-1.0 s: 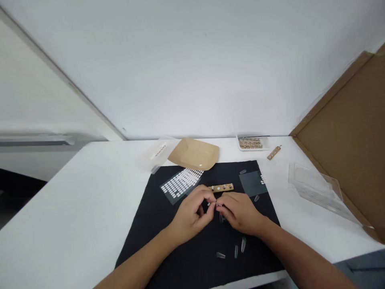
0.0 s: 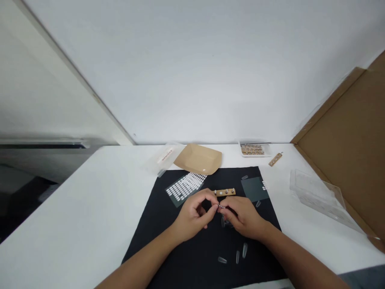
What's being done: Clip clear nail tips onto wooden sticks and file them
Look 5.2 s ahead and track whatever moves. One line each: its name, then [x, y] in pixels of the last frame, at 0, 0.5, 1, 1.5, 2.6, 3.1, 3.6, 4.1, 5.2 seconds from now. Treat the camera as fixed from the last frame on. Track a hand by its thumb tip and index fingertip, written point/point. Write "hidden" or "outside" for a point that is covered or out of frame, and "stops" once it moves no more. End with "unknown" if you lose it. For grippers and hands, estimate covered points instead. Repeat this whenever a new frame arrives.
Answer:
right hand: [220, 211]/[222, 218] [218, 211]/[223, 213] [218, 214]/[221, 216] [223, 209]/[220, 214] [223, 206]/[224, 209] [223, 206]/[223, 210] [222, 206]/[223, 210] [222, 207]/[223, 210] [225, 202]/[224, 204]

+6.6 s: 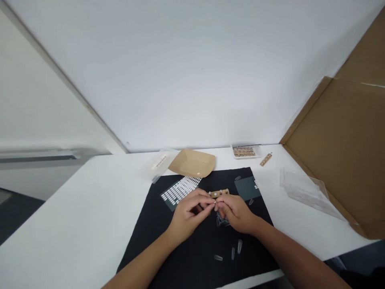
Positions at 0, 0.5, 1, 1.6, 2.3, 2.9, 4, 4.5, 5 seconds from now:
left hand: [213, 205]/[216, 203] [211, 208]/[216, 205] [212, 211]/[217, 207] [213, 207]/[215, 207] [210, 205]/[215, 202] [210, 204]/[213, 203] [212, 205]/[214, 207] [213, 207]/[214, 208] [208, 214]/[212, 214]
right hand: [219, 203]/[217, 212] [218, 202]/[220, 219] [218, 204]/[226, 218] [215, 209]/[216, 218] [214, 207]/[216, 213] [213, 208]/[218, 211] [215, 209]/[214, 218] [214, 211]/[217, 215] [212, 215]/[218, 216]

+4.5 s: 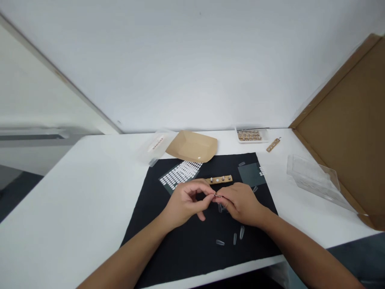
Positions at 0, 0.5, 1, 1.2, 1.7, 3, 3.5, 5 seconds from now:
small white adhesive tab: [215, 196] [215, 195] [215, 193] [215, 193] [225, 177] [218, 179] [217, 179] [212, 191]
left hand: [215, 196]/[215, 196] [209, 203]/[213, 203] [208, 200]/[212, 203] [207, 196]/[214, 191] [208, 186]/[211, 174] [210, 181]/[213, 182] [210, 181]/[213, 182] [212, 193]/[214, 192]
right hand: [215, 199]/[219, 203] [214, 204]/[219, 204] [215, 202]/[215, 202] [220, 193]/[217, 193] [226, 177]/[225, 179] [213, 181]/[218, 179] [218, 180]/[218, 179] [215, 198]/[209, 193]

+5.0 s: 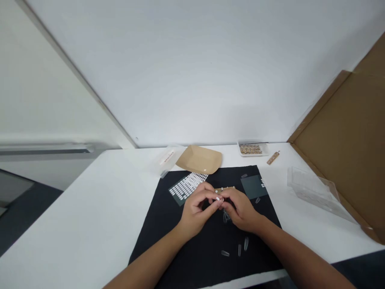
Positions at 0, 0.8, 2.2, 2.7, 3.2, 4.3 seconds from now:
right hand: [222, 205]/[216, 201] [224, 208]/[225, 217] [227, 202]/[227, 210] stops

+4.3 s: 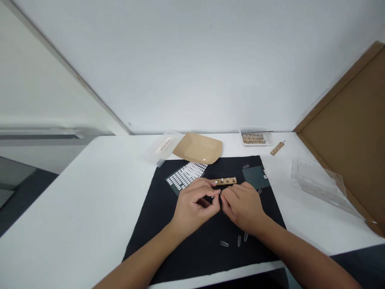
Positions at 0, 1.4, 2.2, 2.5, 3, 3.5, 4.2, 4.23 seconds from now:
small white adhesive tab: [220, 193] [221, 194] [221, 195] [223, 194] [230, 177] [232, 171] [216, 180] [216, 179]
left hand: [217, 195]/[221, 197] [220, 196]/[221, 200] [220, 197]/[223, 197] [221, 196]/[224, 196] [215, 184]/[216, 174] [214, 185]/[214, 179] stops
right hand: [223, 195]/[226, 204] [223, 197]/[227, 208] [223, 197]/[225, 199] [226, 194]/[223, 192] [232, 177]/[230, 176] [230, 172]/[233, 174] [213, 181]/[217, 180] [214, 181]/[216, 180]

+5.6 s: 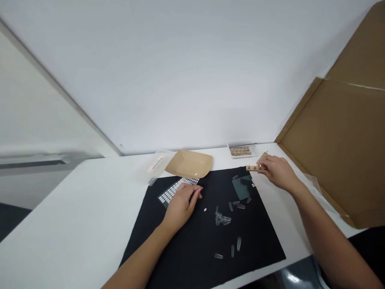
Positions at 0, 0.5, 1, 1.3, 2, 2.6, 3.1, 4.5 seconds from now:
wooden nail holder stick with metal studs: [262, 157] [262, 157] [262, 157] [262, 157] [269, 154] [253, 224] [232, 226] [231, 227]
left hand: [199, 190]/[201, 194] [202, 193]/[203, 195] [204, 194]/[203, 199] [205, 196]/[205, 198] [209, 202]/[210, 202] [233, 250]/[244, 236] [213, 219]/[215, 219] [202, 206]/[211, 203]

